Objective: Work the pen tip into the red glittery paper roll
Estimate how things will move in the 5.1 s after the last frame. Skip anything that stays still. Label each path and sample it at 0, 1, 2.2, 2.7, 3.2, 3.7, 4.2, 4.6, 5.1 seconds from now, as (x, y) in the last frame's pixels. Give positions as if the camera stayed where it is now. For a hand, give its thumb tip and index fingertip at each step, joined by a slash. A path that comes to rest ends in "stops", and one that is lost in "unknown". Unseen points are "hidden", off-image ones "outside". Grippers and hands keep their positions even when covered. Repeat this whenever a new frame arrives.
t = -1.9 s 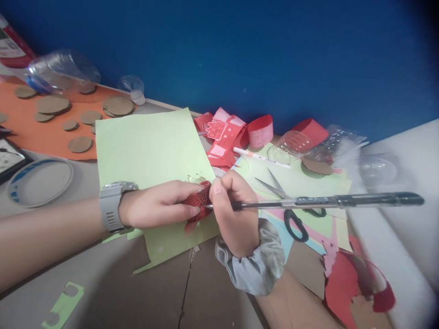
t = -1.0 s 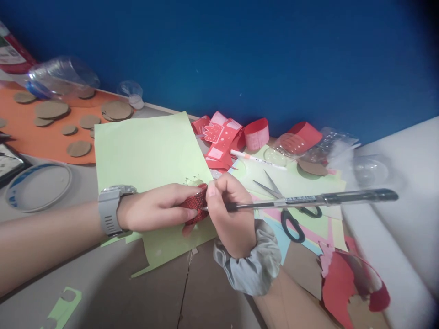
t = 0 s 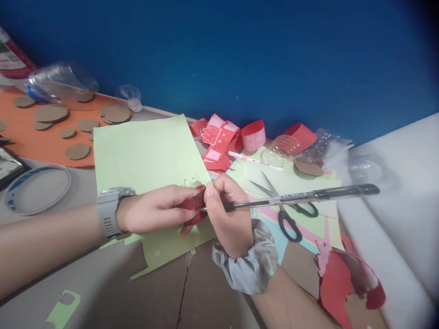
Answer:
left hand: (197, 215)/(202, 222) (197, 216)/(198, 223) (197, 216)/(195, 224) (196, 218)/(194, 222) (194, 223)/(194, 223) stops

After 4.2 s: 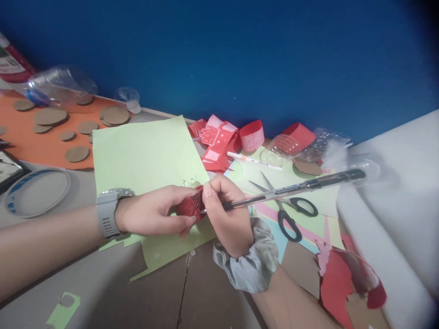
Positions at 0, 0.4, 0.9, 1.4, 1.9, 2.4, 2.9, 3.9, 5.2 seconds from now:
black and clear pen: (279, 193) (280, 195) (281, 194) (280, 193) (279, 191) (279, 191) (277, 191) (279, 190) (286, 199)

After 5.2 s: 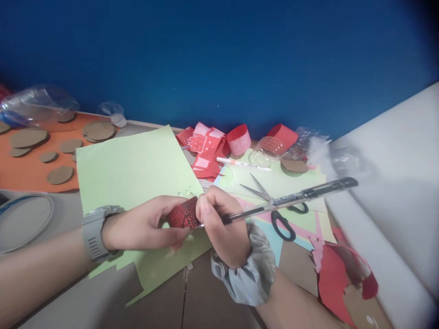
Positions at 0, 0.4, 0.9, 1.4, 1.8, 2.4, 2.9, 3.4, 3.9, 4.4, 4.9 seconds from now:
black and clear pen: (273, 206) (273, 210) (275, 212) (277, 210) (283, 208) (275, 204) (275, 201) (269, 193) (271, 197) stops
right hand: (203, 197)/(215, 220) (201, 200)/(211, 223) (197, 206)/(214, 222) (196, 206)/(213, 221) (193, 209)/(215, 221) (201, 199)/(213, 219) (194, 205)/(216, 218) (205, 191)/(215, 213) (191, 202)/(218, 215) (196, 199)/(216, 216) (193, 202)/(212, 216)

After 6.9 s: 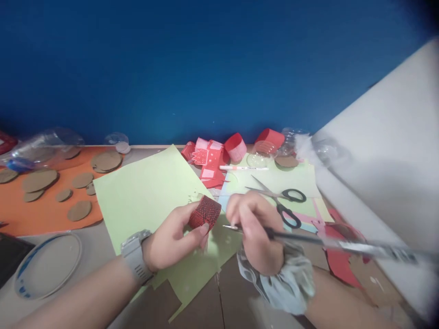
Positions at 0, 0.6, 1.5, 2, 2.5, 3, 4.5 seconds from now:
black and clear pen: (322, 242) (298, 202) (285, 191) (288, 192) (289, 190) (285, 194) (281, 197)
red glittery patterned paper roll: (205, 214) (210, 218) stops
left hand: (213, 224)/(210, 231) (214, 229)/(210, 239) (216, 230)/(214, 238) stops
right hand: (232, 206)/(234, 227) (224, 204)/(240, 222) (220, 202)/(234, 219) (218, 208)/(236, 219) (220, 204)/(235, 219) (218, 204)/(234, 217) (229, 193)/(234, 211)

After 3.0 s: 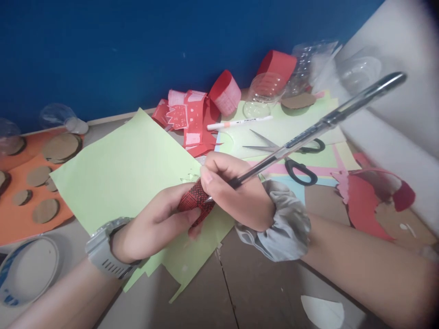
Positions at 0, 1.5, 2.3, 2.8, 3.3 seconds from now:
black and clear pen: (299, 141) (293, 146) (283, 142) (282, 140) (318, 150)
red glittery patterned paper roll: (195, 200) (197, 198) (199, 192) stops
left hand: (202, 209)/(205, 218) (204, 208)/(203, 217) (211, 204)/(213, 218) (210, 205)/(212, 218) (213, 207)/(215, 214)
right hand: (200, 176)/(222, 190) (212, 158)/(223, 181) (206, 160)/(225, 180) (206, 161)/(224, 180) (236, 137)/(232, 169)

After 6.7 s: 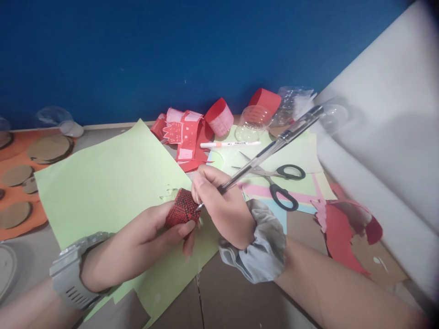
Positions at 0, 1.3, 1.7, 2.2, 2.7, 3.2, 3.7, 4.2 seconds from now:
black and clear pen: (259, 158) (248, 156) (247, 151) (248, 155) (246, 152) (247, 151) (264, 172) (272, 175)
left hand: (193, 222)/(187, 250) (191, 225)/(187, 249) (191, 224)/(187, 246) (191, 224)/(186, 247) (191, 225)/(189, 247) (192, 225)/(188, 246) (196, 230)/(204, 239) (193, 230)/(192, 249)
right hand: (193, 176)/(208, 200) (190, 180)/(205, 202) (193, 174)/(209, 197) (193, 175)/(210, 199) (193, 176)/(209, 199) (193, 176)/(208, 200) (223, 156)/(218, 182) (206, 171)/(211, 201)

